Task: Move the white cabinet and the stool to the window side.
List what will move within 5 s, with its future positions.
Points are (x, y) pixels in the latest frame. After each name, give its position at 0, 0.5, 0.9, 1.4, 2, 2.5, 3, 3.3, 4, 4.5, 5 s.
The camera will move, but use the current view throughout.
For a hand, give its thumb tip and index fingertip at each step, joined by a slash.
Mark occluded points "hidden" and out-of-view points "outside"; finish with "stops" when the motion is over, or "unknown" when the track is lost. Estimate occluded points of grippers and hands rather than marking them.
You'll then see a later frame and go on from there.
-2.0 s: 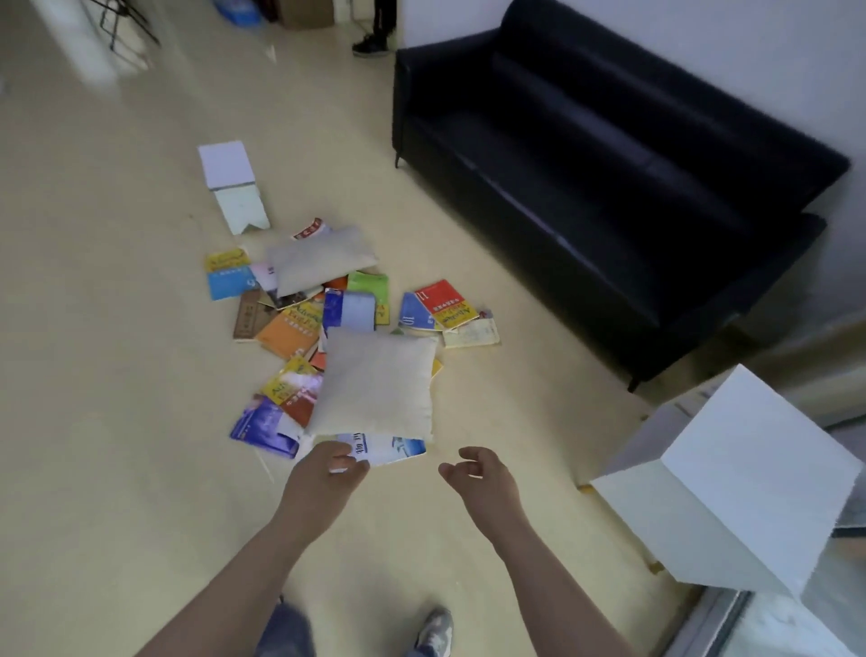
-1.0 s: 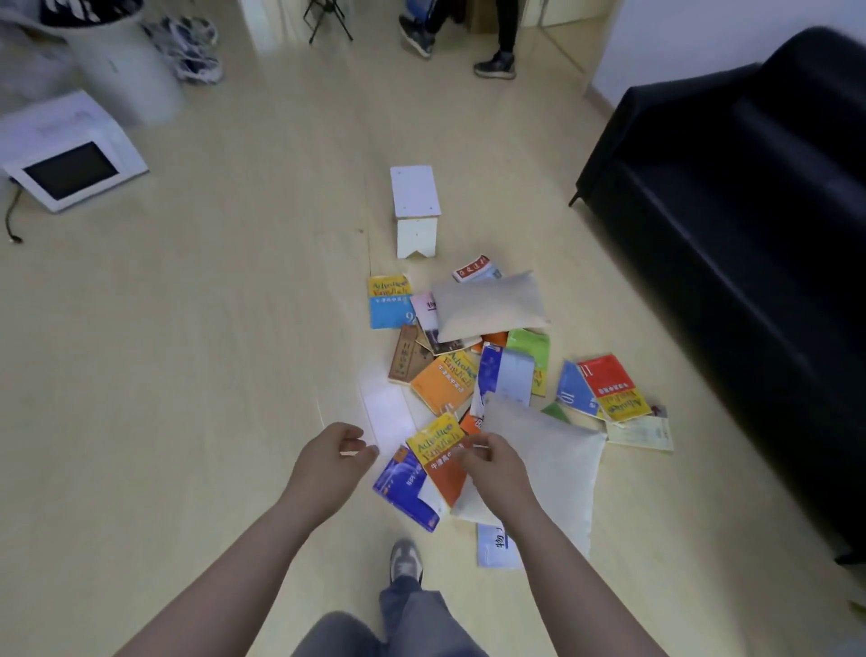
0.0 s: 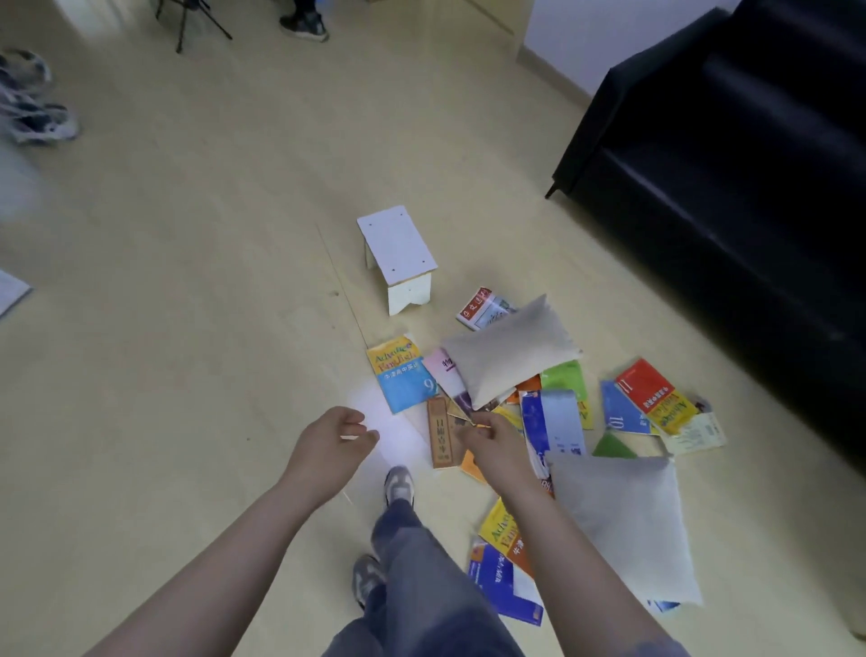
small white wooden stool: (398, 249) (398, 249) (398, 249) (398, 249) (398, 249) (398, 249) (394, 248) (393, 250) (379, 189) (361, 73) (321, 63)
left hand: (373, 427)/(363, 418) (356, 254)/(350, 251) (347, 196)/(344, 194) (318, 116)/(321, 120) (363, 107)/(365, 112) (382, 170)/(379, 165) (389, 209)/(381, 205) (394, 212)/(388, 220) (382, 138)/(373, 150) (380, 16)/(372, 22) outside
right hand: (458, 427)/(467, 419) (437, 262)/(448, 266) (420, 212)/(433, 222) (366, 175)/(379, 196) (407, 172)/(413, 192) (408, 225)/(407, 222) (416, 261)/(421, 280) (414, 260)/(414, 272) (402, 198)/(403, 217) (358, 63)/(353, 68) (254, 47)/(252, 63)

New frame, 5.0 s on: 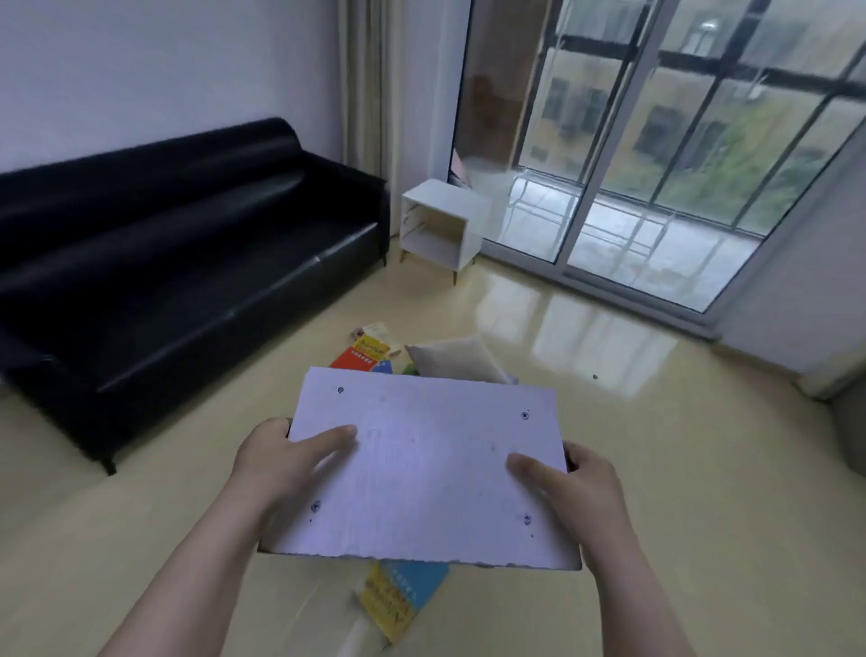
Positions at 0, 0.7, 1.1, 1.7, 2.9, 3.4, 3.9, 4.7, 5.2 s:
small white wooden stool: (424, 467) (749, 410) (814, 346) outside (680, 185) (628, 173) (566, 165) (481, 175) (445, 235)
left hand: (354, 423)/(322, 449) (688, 362)/(673, 375) (765, 310)/(742, 319) (834, 254)/(803, 266) (661, 175)/(653, 182) (611, 168)/(605, 178) (548, 160)/(546, 170) (474, 180)/(477, 190) (445, 244)/(450, 250)
right hand: (515, 459)/(523, 462) (830, 426)/(837, 432) outside outside (699, 183)/(699, 188) (640, 169)/(647, 170) (576, 160)/(579, 162) (474, 167)/(473, 168) (433, 224)/(426, 226)

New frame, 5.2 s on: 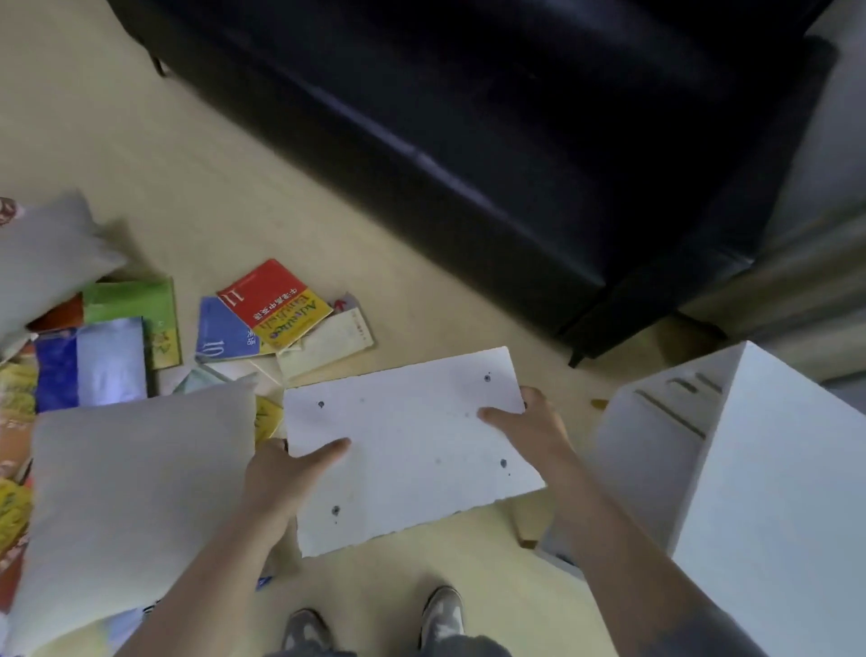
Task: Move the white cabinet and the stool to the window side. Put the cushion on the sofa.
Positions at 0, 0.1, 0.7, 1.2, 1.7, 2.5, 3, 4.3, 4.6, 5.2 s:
small white wooden stool: (410, 450) (400, 446) (390, 353) (399, 345) (410, 321) (400, 273) (409, 288) stops
square beige cushion: (135, 501) (135, 501) (135, 501) (135, 501) (135, 501) (135, 501) (135, 501) (135, 501) (157, 523) (166, 517)
left hand: (343, 440)/(315, 461) (348, 434)/(325, 452) (361, 407)/(348, 395) (378, 465)/(347, 394) (390, 425)/(364, 373) (401, 365)/(365, 324) (378, 384)/(359, 354) (140, 494)/(83, 472) (112, 494)/(53, 475) (114, 490)/(74, 490)
right hand: (480, 403)/(502, 389) (458, 401)/(478, 387) (421, 362)/(451, 336) (393, 428)/(433, 381) (412, 395)/(443, 351) (417, 336)/(435, 304) (409, 361)/(420, 343) (202, 476)/(217, 463) (196, 479)/(217, 456) (213, 464)/(219, 455)

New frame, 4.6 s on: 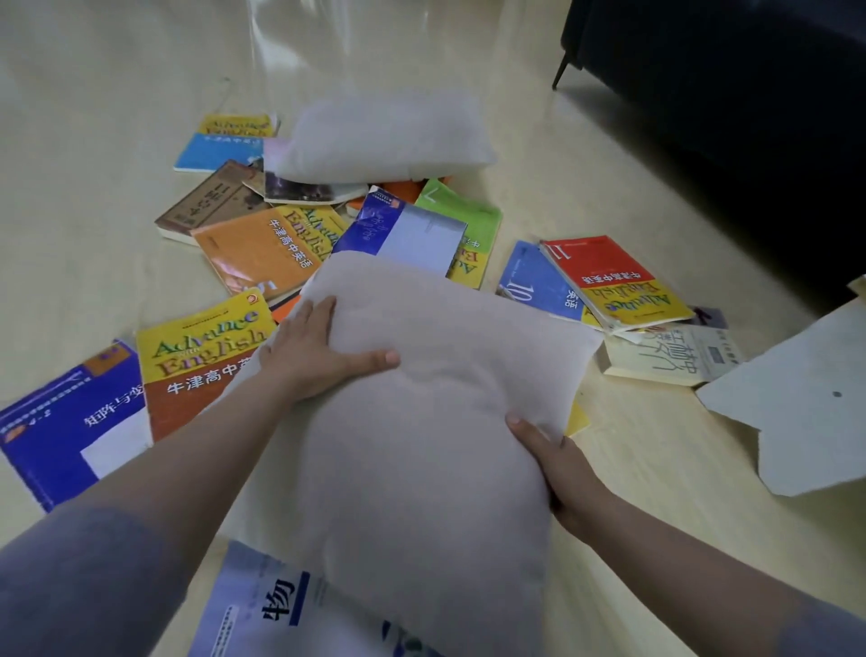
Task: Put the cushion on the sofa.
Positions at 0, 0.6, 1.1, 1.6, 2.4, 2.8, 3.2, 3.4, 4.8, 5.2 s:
square beige cushion: (413, 447) (435, 446) (764, 313) hidden hidden hidden hidden hidden hidden outside
left hand: (400, 352)/(333, 296) (414, 345)/(338, 330) (680, 164)/(517, 204) unknown
right hand: (505, 417)/(508, 413) (542, 411)/(524, 411) outside/(852, 306) unknown

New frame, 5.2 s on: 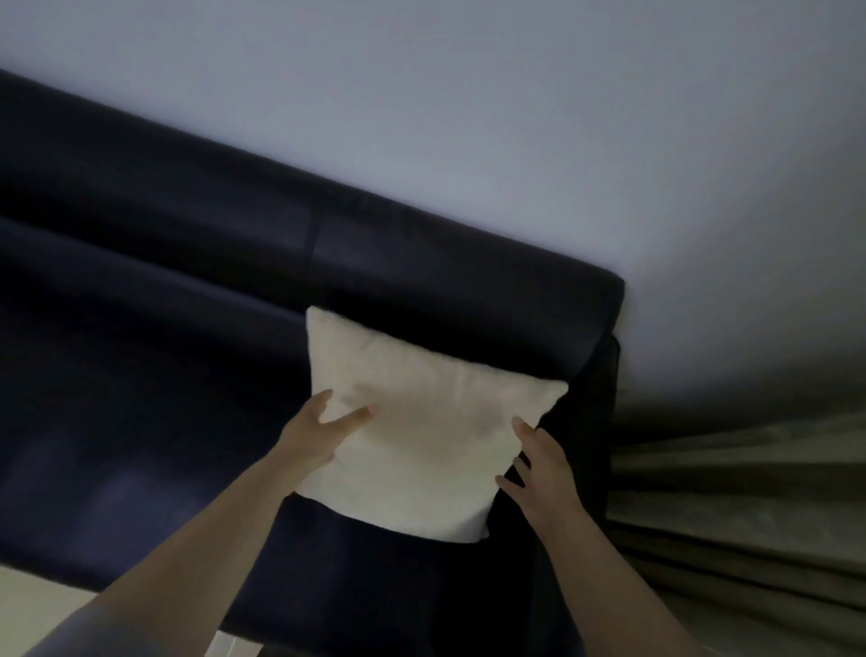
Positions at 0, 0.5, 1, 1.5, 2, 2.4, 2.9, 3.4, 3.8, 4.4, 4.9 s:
square beige cushion: (417, 431) (421, 426) (421, 429) (425, 426) (430, 412) (425, 403) stops
left hand: (375, 398)/(334, 387) (402, 399)/(374, 369) (398, 399)/(405, 331) (414, 363)/(409, 356) (412, 369)/(411, 341) (432, 490)/(418, 433) outside outside unknown
right hand: (509, 418)/(528, 423) (468, 409)/(501, 392) (447, 401)/(477, 349) (470, 381)/(479, 388) (472, 387)/(481, 364) (485, 493)/(496, 442) outside outside outside outside outside

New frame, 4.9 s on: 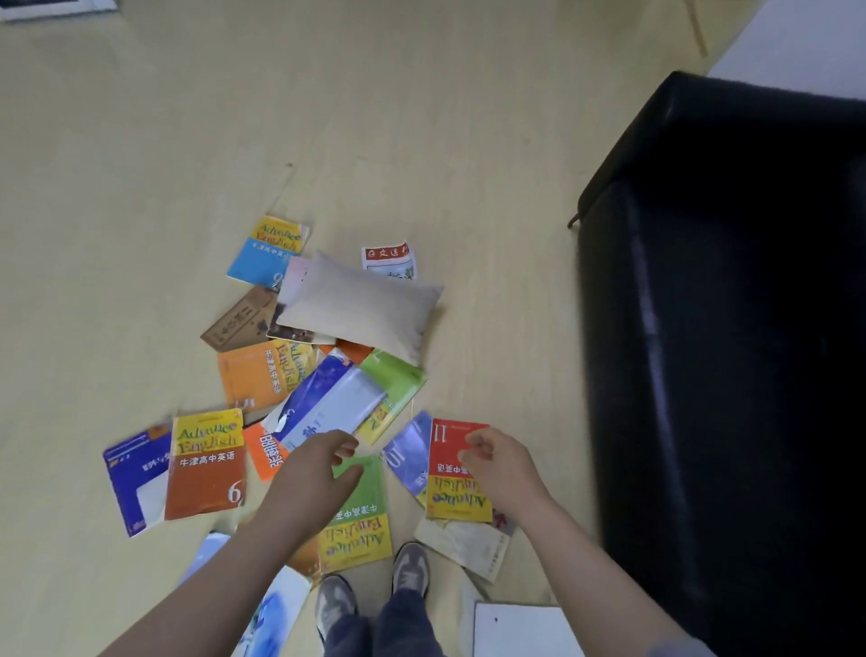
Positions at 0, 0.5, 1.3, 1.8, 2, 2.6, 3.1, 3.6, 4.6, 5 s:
rectangular beige cushion: (361, 306) (361, 306) (367, 313) (379, 356) (376, 361) (501, 336) outside outside outside outside
left hand: (360, 464)/(357, 444) (349, 394)/(349, 387) (361, 367)/(363, 378) (373, 355)/(358, 363) (380, 362)/(368, 370) (564, 331)/(508, 326) outside outside outside outside
right hand: (464, 455)/(460, 450) (418, 376)/(421, 377) (400, 357)/(397, 356) (423, 382)/(417, 381) (448, 387)/(440, 383) (709, 455)/(711, 473) outside outside outside outside

